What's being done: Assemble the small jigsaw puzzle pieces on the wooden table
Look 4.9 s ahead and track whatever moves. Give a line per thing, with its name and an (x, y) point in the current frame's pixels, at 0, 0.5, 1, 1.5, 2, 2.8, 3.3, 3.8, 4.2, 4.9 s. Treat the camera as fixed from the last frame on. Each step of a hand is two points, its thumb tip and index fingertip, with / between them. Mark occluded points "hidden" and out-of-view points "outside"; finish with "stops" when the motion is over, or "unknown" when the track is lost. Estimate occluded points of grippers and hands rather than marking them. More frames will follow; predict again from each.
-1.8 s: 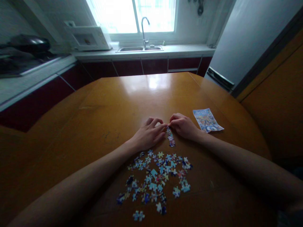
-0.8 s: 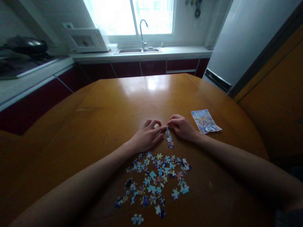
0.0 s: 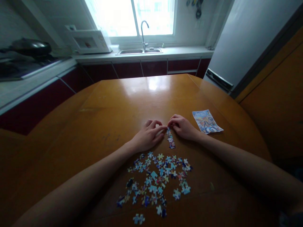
left hand: (164, 135)/(168, 128) (164, 135)/(168, 129) (163, 132)/(166, 128) (156, 128)/(159, 126) stops

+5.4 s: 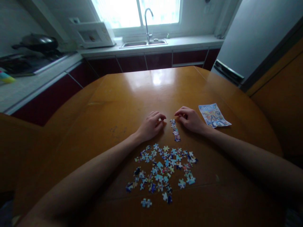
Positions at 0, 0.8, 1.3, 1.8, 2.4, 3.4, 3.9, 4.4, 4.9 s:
right hand: (179, 117)/(175, 118) (177, 163)/(173, 167) (175, 165)/(167, 171) (165, 185)/(163, 186) (172, 133)/(164, 133) (185, 111)/(181, 110) (185, 112)/(180, 111) (185, 112)/(180, 111) (166, 134)/(163, 135)

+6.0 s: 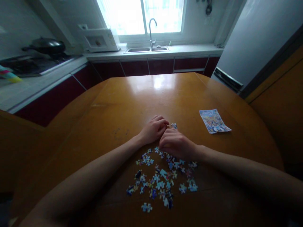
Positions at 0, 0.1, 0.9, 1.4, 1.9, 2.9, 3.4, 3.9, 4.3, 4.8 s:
light blue jigsaw piece: (160, 148) (167, 128) (174, 122) stops
blue and white jigsaw piece: hidden hidden hidden hidden hidden (170, 165) (168, 167) (167, 169) (169, 141) (174, 120)
left hand: (167, 127)/(169, 127) (168, 128)/(170, 128) (171, 136)/(178, 130) (171, 136)/(178, 130) (171, 135)/(179, 130) (171, 132)/(176, 127) stops
right hand: (162, 148)/(162, 151) (168, 127)/(168, 127) (175, 121)/(174, 122) (175, 121)/(174, 123) (178, 122)/(173, 125) (180, 121)/(173, 124) (171, 153)/(168, 153) (170, 184)/(173, 184) (172, 145)/(174, 144) (176, 120)/(174, 120)

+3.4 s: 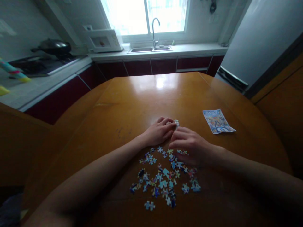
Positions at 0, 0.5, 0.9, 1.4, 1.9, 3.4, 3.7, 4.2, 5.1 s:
blue and white jigsaw piece: (171, 166) (169, 168) (172, 141) (176, 119) stops
left hand: (174, 131)/(178, 126) (174, 131)/(178, 125) (174, 132)/(177, 127) (173, 131)/(179, 125) (173, 131)/(178, 125) (173, 131)/(177, 125) (173, 128)/(176, 123) (167, 122)/(171, 120) (167, 123)/(172, 120)
right hand: (174, 152)/(170, 152) (172, 183)/(175, 183) (174, 144)/(176, 143) (179, 119)/(177, 119) (178, 119)/(176, 119) (181, 118)/(176, 121) (181, 118)/(176, 121) (181, 116)/(176, 119) (182, 115)/(178, 117)

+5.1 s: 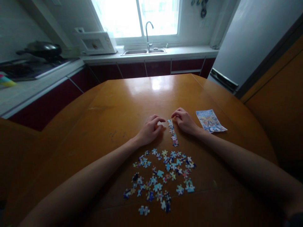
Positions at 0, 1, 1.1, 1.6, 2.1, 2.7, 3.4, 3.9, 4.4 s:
small bluish jigsaw piece: (173, 160) (173, 160) (173, 160) (172, 157) (175, 123) (170, 118) stops
left hand: (162, 125)/(166, 122) (163, 127)/(167, 125) (164, 127)/(167, 124) (164, 128)/(167, 125) (167, 132)/(173, 128) (168, 133)/(173, 127) (168, 133)/(173, 128) (168, 133)/(172, 127) (164, 124)/(166, 119)
right hand: (176, 117)/(172, 119) (174, 118)/(172, 120) (175, 118)/(172, 119) (181, 161)/(179, 166) (175, 125)/(176, 124) (169, 117)/(169, 118) (174, 117)/(169, 119) stops

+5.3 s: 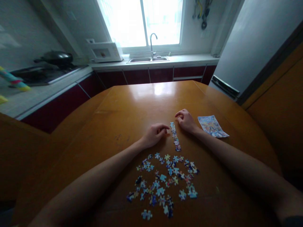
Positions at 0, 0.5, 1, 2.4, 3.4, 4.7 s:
purple patterned jigsaw piece: hidden hidden hidden (181, 184) (175, 147) (177, 148)
left hand: (166, 130)/(169, 130) (164, 139)/(169, 137) (160, 164)/(169, 154) (162, 168)/(169, 167) (176, 151)/(173, 145) (175, 152)/(177, 154)
right hand: (179, 118)/(176, 118) (178, 119)/(174, 119) (180, 158)/(175, 159) (183, 188)/(180, 191) (174, 146)/(174, 146) (184, 149)/(178, 151)

